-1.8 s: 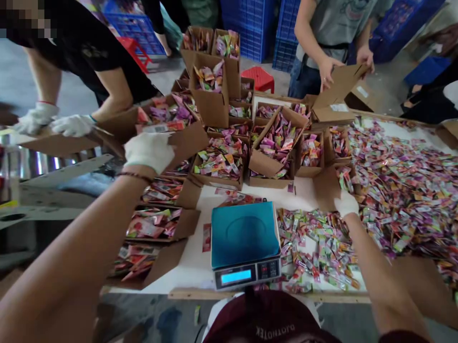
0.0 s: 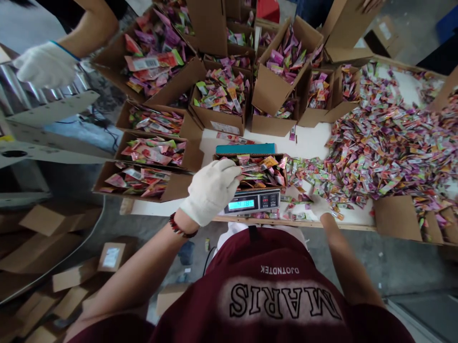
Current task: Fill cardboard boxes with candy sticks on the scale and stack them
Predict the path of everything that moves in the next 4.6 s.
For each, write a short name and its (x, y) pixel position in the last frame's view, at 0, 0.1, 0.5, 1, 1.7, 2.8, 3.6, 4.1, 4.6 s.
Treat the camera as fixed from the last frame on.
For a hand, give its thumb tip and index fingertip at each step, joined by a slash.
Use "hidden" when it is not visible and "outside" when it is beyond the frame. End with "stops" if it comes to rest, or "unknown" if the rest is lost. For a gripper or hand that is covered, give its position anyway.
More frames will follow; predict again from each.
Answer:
cardboard box of candy sticks: (254, 173) (254, 173) (254, 173) (254, 173) (254, 173) (156, 22) (37, 66) stops
cardboard box of candy sticks: (317, 95) (317, 95) (317, 95) (317, 95) (317, 95) (318, 125) (248, 168) (251, 176) (251, 176)
green and white candy stick: hidden hidden (262, 178) (255, 165) (250, 168) hidden hidden hidden hidden
left hand: (239, 174)/(241, 175) (240, 173)/(243, 173) (238, 198)/(237, 196) (219, 188)/(222, 184) (240, 181)/(239, 176) (194, 44)/(167, 47) (220, 160)/(225, 154) (207, 177)/(208, 172) (246, 175)/(244, 167)

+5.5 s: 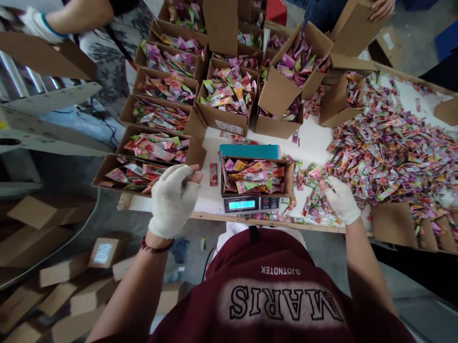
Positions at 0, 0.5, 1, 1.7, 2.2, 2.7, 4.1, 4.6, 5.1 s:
cardboard box of candy sticks: (256, 177) (256, 177) (256, 177) (247, 170) (161, 47) (180, 39) (181, 45) stops
cardboard box of candy sticks: (343, 99) (343, 99) (343, 99) (343, 99) (337, 100) (321, 158) (262, 156) stops
small bunch of candy sticks: (318, 175) (322, 191) (286, 190) hidden hidden hidden hidden hidden hidden
left hand: (200, 176)/(202, 173) (227, 171)/(227, 171) (271, 188)/(273, 184) (246, 184)/(260, 182) (181, 77)/(176, 84) (199, 52)/(182, 37) (241, 154)/(250, 153) (173, 165)/(163, 151) unknown
right hand: (321, 184)/(323, 191) (321, 192)/(320, 195) (293, 196)/(284, 191) (323, 129)/(326, 123) (319, 106)/(321, 100) (337, 181)/(335, 179) unknown

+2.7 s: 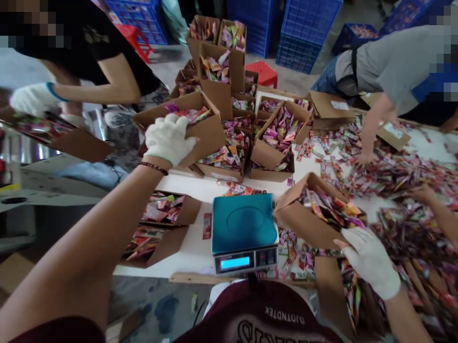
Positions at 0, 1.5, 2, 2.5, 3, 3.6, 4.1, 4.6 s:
cardboard box of candy sticks: (182, 129) (180, 142) stops
cardboard box of candy sticks: (318, 212) (256, 221) (256, 221) (256, 221) (256, 221) (256, 221) (259, 223) (119, 269)
pink candy stick: hidden hidden hidden hidden (298, 268) (308, 228) hidden hidden
left hand: (198, 135)/(185, 124) (232, 228)/(242, 221) (161, 250)/(154, 233) unknown

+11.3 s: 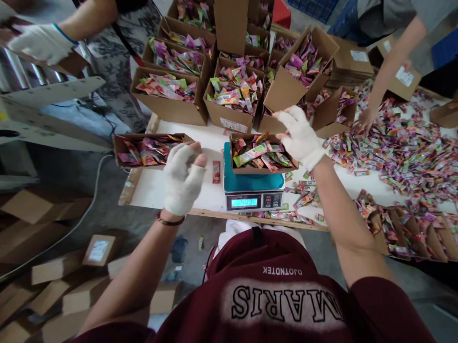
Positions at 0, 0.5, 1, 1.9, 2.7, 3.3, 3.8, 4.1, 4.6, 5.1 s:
cardboard box of candy sticks: (262, 153) (262, 154) (174, 198) (166, 151) stops
cardboard box of candy sticks: (365, 224) (365, 224) (325, 211) (266, 159) stops
small bunch of candy sticks: (276, 115) (337, 154) hidden hidden hidden hidden hidden hidden hidden hidden
small bunch of candy sticks: hidden hidden hidden (315, 170) (315, 186) hidden hidden hidden hidden hidden
wrapped candy stick: hidden hidden hidden hidden hidden hidden hidden (312, 193) (262, 151) hidden
left hand: (203, 157)/(201, 148) (265, 173)/(269, 166) (179, 217)/(188, 213) (175, 169)/(172, 161) (224, 182)/(225, 175) (236, 180)/(240, 173) (216, 190)/(217, 186) (241, 182)/(240, 179) (249, 180)/(249, 175) (233, 186)/(233, 183)
right hand: (280, 134)/(272, 117) (351, 162)/(352, 150) (318, 208)/(321, 206) (305, 170)/(307, 156) (322, 192)/(316, 184) (273, 168)/(264, 148) unknown

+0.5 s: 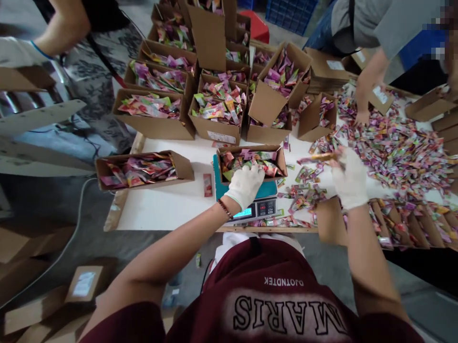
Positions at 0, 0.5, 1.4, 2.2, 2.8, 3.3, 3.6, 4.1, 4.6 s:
cardboard box of candy sticks: (250, 164) (162, 220) (154, 171) stops
cardboard box of candy sticks: (338, 222) (319, 214) (255, 169) stops
small bunch of candy sticks: hidden hidden (303, 175) (308, 190) hidden hidden hidden hidden hidden
wrapped candy stick: hidden hidden hidden hidden hidden hidden (305, 196) (251, 161) hidden
left hand: (256, 183)/(259, 175) (169, 239)/(179, 233) (164, 188)/(160, 181) (214, 197)/(215, 189) (226, 194)/(229, 186) (207, 206)/(207, 201) (230, 195)/(230, 192) (238, 192)/(239, 188) (223, 200)/(223, 197)
right hand: (335, 164)/(335, 153) (312, 211)/(315, 209) (294, 176)/(294, 162) (315, 195)/(307, 187) (263, 177)/(252, 158) unknown

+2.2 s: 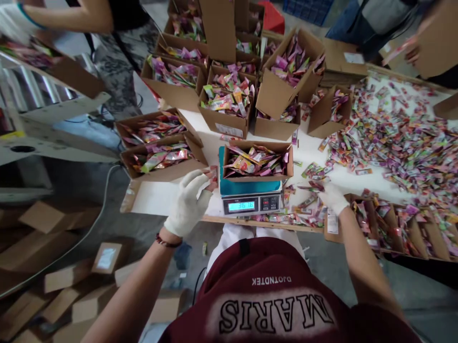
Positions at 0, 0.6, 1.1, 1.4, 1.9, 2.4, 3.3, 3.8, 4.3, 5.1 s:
cardboard box of candy sticks: (258, 161) (258, 161) (258, 161) (258, 161) (258, 161) (258, 161) (258, 161) (258, 161) (260, 162) (155, 181)
cardboard box of candy sticks: (352, 219) (352, 219) (352, 219) (352, 219) (352, 219) (352, 219) (352, 219) (352, 219) (352, 219) (321, 180)
wrapped candy stick: hidden hidden hidden (310, 193) (254, 153) hidden hidden hidden hidden hidden
pink candy stick: hidden hidden hidden hidden hidden (313, 178) (285, 163) hidden hidden hidden
left hand: (214, 185)/(216, 178) (225, 183)/(229, 175) (206, 194)/(208, 190) (229, 184)/(229, 182) (237, 182)/(238, 178) (222, 189)/(223, 186) (225, 152)/(224, 152) (207, 162)/(207, 167) (236, 159)/(230, 161) (127, 184)/(118, 187)
right hand: (321, 193)/(314, 184) (265, 169)/(255, 149) unknown

